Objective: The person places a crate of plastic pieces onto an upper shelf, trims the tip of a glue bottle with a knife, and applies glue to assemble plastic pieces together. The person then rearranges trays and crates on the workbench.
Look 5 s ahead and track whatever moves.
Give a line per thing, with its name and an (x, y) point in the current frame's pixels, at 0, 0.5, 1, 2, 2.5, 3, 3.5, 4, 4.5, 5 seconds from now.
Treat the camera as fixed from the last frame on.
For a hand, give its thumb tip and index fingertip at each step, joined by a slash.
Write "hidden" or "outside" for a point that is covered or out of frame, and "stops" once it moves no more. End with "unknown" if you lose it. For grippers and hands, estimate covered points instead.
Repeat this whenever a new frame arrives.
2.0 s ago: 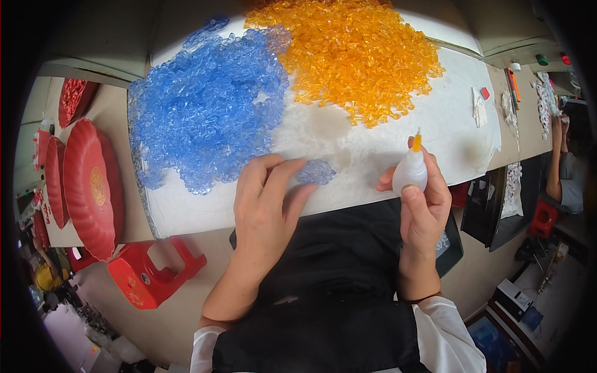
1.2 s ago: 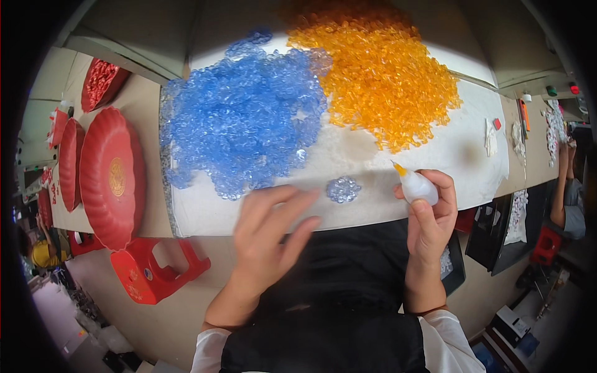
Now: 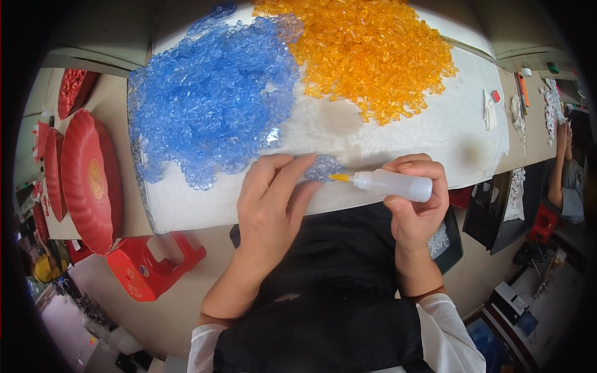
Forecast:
white glue bottle with yellow nozzle: (392, 185) (378, 188) (376, 188) (376, 191) (375, 192) (376, 193) (437, 175) (414, 183) (389, 196) (383, 159)
clear blue plastic flower piece: (324, 169) (324, 168) (325, 167) hidden hidden (326, 166) (343, 163) stops
small orange plastic piece: hidden hidden hidden hidden hidden hidden hidden (379, 172) (355, 184) (343, 158)
right hand: (379, 201)/(404, 169) (361, 202)/(390, 175) (358, 202)/(387, 176) (355, 205)/(386, 181) (353, 210)/(384, 181) (358, 204)/(387, 181) (421, 185)/(442, 171) (377, 184)/(386, 159) (357, 193)/(361, 177) (354, 161)/(360, 152)

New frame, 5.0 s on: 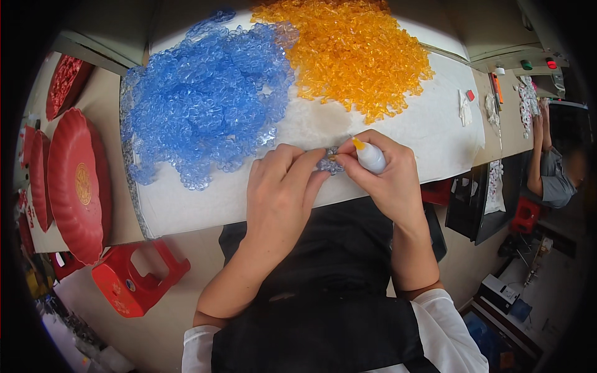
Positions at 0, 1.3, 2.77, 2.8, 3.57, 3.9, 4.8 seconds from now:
white glue bottle with yellow nozzle: (369, 156) (349, 154) (337, 139) (339, 138) (340, 124) stops
left hand: (321, 174)/(321, 153) (320, 175)/(316, 157) (319, 171)/(313, 155) (318, 170)/(313, 155) (314, 187)/(320, 169) stops
right hand: (343, 158)/(348, 150) (342, 163)/(347, 147) (336, 153)/(343, 140) (336, 152)/(342, 137) (331, 148)/(332, 128) stops

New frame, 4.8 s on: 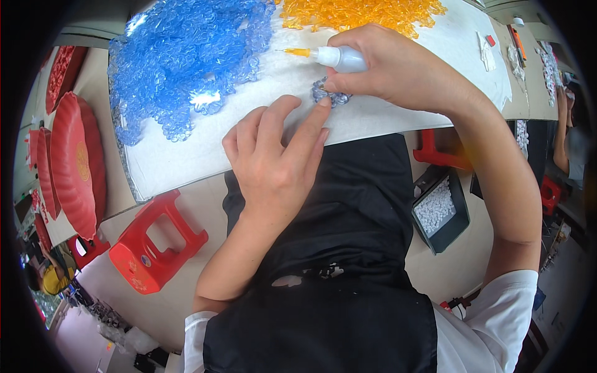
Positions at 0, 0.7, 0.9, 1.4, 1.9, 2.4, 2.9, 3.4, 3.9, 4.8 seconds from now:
white glue bottle with yellow nozzle: (340, 59) (329, 58) (325, 57) (319, 58) (354, 62) (357, 72) (343, 66) (343, 65) (341, 66) (389, 103)
small orange plastic piece: hidden hidden hidden hidden (326, 88) (324, 88) hidden hidden hidden (340, 95)
left hand: (316, 133)/(321, 107) (316, 135)/(323, 108) (316, 138)/(320, 109) (315, 139)/(320, 108) (317, 143)/(321, 110) (320, 142)/(323, 108) (326, 144)/(326, 108) (327, 142)/(326, 107) (325, 143)/(323, 109) (326, 115)/(319, 83)
right hand: (330, 80)/(334, 64) (329, 78)/(331, 56) (327, 74)/(330, 48) (324, 78)/(331, 55) (340, 87)/(344, 68) (336, 83)/(347, 67) (333, 81)/(337, 62) (335, 82)/(339, 71) (334, 82)/(336, 69) (354, 104)/(364, 94)

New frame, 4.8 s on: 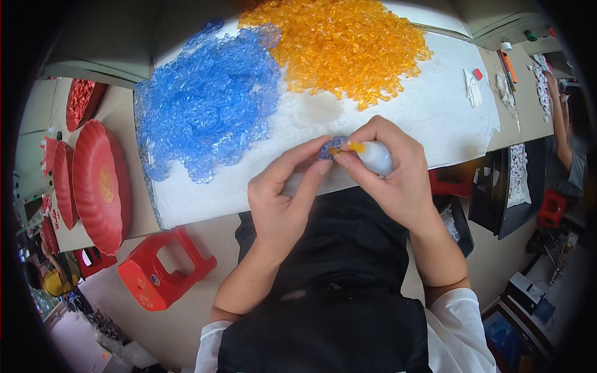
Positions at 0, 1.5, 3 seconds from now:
clear blue plastic flower piece: (332, 148) (332, 155) (337, 162)
left hand: (324, 167)/(319, 140) (322, 173)/(318, 153) (329, 172)/(327, 152)

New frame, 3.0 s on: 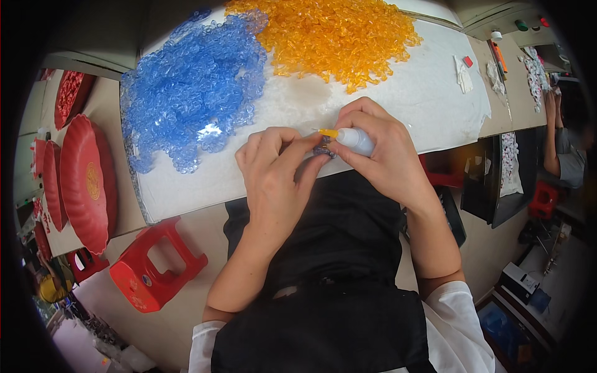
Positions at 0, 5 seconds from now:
white glue bottle with yellow nozzle: (354, 141) (377, 159)
right hand: (340, 146)/(344, 135) (357, 173)/(380, 147)

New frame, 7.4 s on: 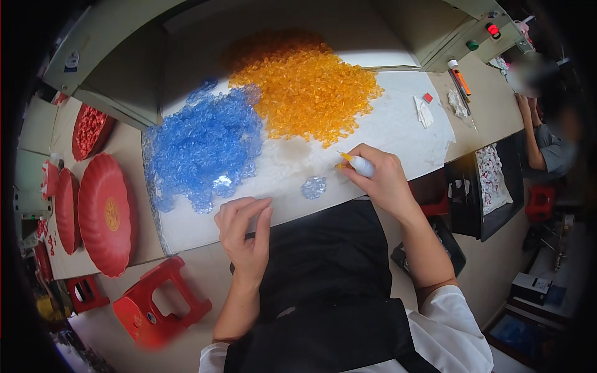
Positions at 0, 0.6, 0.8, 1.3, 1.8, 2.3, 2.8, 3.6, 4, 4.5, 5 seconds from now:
white glue bottle with yellow nozzle: (360, 165) (352, 169) (346, 170) (336, 169) (335, 172) (328, 173) (322, 171) (320, 172) (319, 172) (320, 174) (320, 168)
small orange plastic piece: (340, 167) (321, 181) (316, 185) (309, 184) (308, 184) (308, 185) hidden hidden hidden hidden hidden
left hand: (267, 208)/(264, 202) (297, 208)/(293, 193) (307, 206)/(300, 186) (308, 203)/(303, 184) (308, 203)/(303, 185) (307, 201)/(303, 186) (307, 199)/(301, 183) (307, 200)/(299, 186) (306, 199)/(299, 186) (307, 201)/(302, 187) (305, 194)/(300, 176)
right hand: (346, 172)/(351, 164) (330, 184)/(334, 175) (326, 184)/(330, 177) (317, 184)/(323, 172) (319, 183)/(325, 172) (320, 184)/(323, 172) (318, 182)/(323, 172) (318, 182)/(322, 172) (318, 182)/(322, 173) (318, 184)/(322, 176) (314, 178)/(317, 165)

